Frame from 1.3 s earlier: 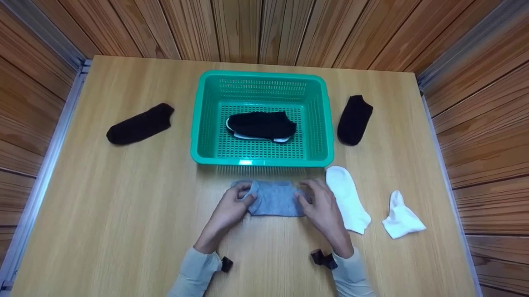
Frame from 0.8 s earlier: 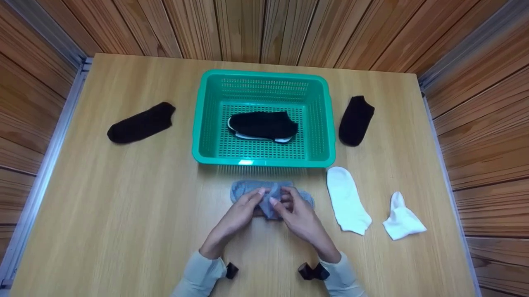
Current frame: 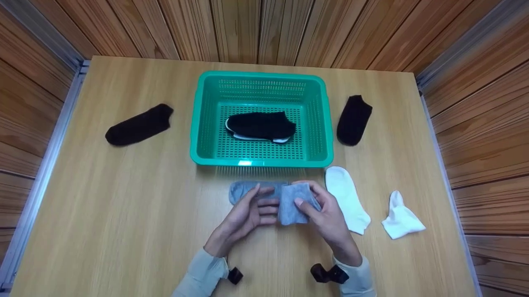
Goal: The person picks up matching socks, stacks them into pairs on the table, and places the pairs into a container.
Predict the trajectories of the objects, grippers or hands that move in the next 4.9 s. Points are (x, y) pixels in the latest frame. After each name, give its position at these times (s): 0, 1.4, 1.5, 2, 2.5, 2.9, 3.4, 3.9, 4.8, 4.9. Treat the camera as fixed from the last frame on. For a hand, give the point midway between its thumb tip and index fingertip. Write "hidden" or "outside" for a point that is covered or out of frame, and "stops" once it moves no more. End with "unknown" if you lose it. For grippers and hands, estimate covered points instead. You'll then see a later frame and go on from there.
gray ankle sock: (296, 204) (264, 196) (264, 195) (263, 198) (262, 200) (261, 198) (262, 197) (264, 195) (268, 160) (270, 152)
gray ankle sock: (264, 190) (264, 190) (264, 190) (261, 206) (260, 205) (259, 203) (259, 205) (263, 204) (266, 170) (268, 162)
left hand: (271, 187) (238, 189) (237, 190) (237, 192) (236, 192) (235, 191) (236, 190) (238, 187) (239, 151) (240, 144)
right hand: (299, 192) (297, 192) (297, 191) (297, 197) (293, 202) (293, 192) (295, 194) (298, 191) (308, 157) (308, 149)

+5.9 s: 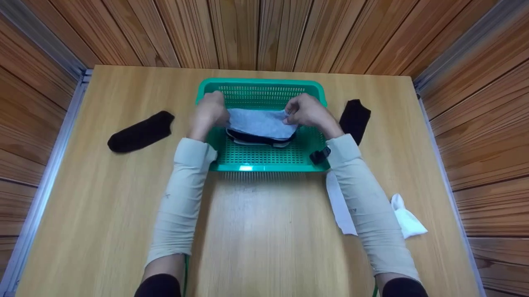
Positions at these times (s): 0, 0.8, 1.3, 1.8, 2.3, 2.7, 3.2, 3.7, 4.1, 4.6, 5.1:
black ankle sock: (141, 134) (141, 134) (141, 134) (141, 134) (141, 134) (141, 134) (153, 128) (150, 127) (155, 132) (169, 148) (184, 163)
left hand: (230, 113) (234, 121) (232, 113) (225, 103) (202, 90) (174, 96) (153, 126) (152, 131) (150, 137) (163, 150) (180, 165)
right hand: (288, 120) (290, 127) (294, 122) (310, 108) (322, 112) (316, 114) (317, 112) unknown

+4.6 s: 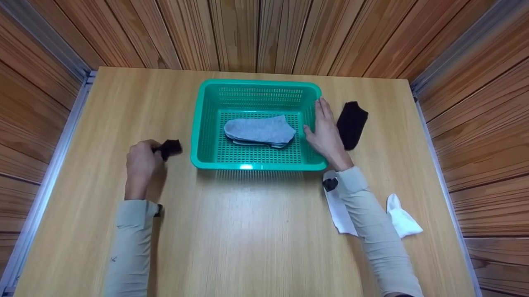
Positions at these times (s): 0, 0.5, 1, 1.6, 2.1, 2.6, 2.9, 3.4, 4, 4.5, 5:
black ankle sock: (167, 149) (181, 164) (205, 182) (245, 196) (248, 204) (246, 210) (252, 209) (256, 208) (256, 203) (260, 206) (259, 206)
left hand: (164, 150) (180, 164) (205, 188) (243, 201) (238, 202) (228, 206) (229, 200) (240, 221) (234, 207) (238, 203) (234, 206)
right hand: (314, 113) (314, 112) (320, 118) (281, 189) (267, 200) (273, 208) (284, 204) (277, 220) (286, 208) (293, 195) (288, 203)

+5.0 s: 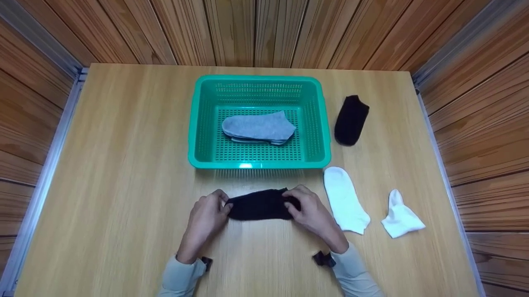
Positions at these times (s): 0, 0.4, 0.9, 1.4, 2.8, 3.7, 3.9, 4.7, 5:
black ankle sock: (351, 120) (351, 120) (351, 120) (351, 120) (351, 120) (349, 120) (349, 121) (346, 132) (343, 139)
left hand: (234, 205) (235, 207) (233, 207) (235, 199) (219, 136) (216, 112) stops
right hand: (288, 201) (286, 205) (288, 204) (289, 202) (351, 144) (356, 119) (357, 119) (358, 127) (357, 132)

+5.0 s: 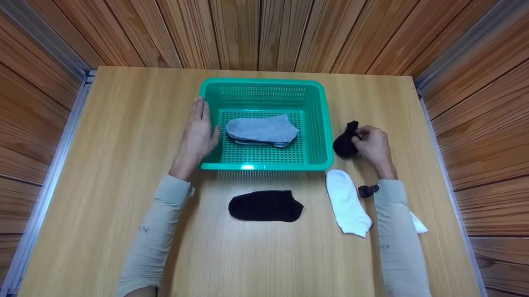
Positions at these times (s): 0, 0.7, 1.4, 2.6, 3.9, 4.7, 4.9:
black ankle sock: (345, 142) (339, 165) (302, 202) (270, 213) (268, 210) (268, 200) (265, 203)
left hand: (218, 114) (217, 114) (214, 114) (266, 210) (251, 220) (245, 195) (241, 196)
right hand: (359, 136) (351, 159) (313, 201) (285, 214) (292, 211) (300, 195) (293, 197)

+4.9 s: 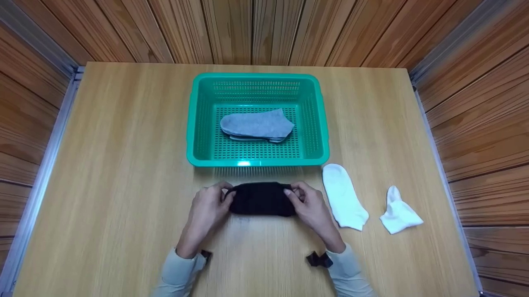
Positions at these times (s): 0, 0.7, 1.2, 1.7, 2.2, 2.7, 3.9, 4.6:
black ankle sock: (263, 198) (263, 201) (262, 203) (263, 206) (265, 205) (267, 197) (262, 147) (258, 128)
black ankle sock: (262, 199) (261, 200) (263, 197) (264, 199) (265, 198) (267, 190) (264, 139) (259, 120)
left hand: (237, 192) (237, 192) (241, 196) (239, 197) (241, 194) (241, 184) (238, 133) (233, 118)
right hand: (290, 192) (293, 196) (293, 193) (296, 195) (298, 193) (304, 183) (302, 132) (292, 111)

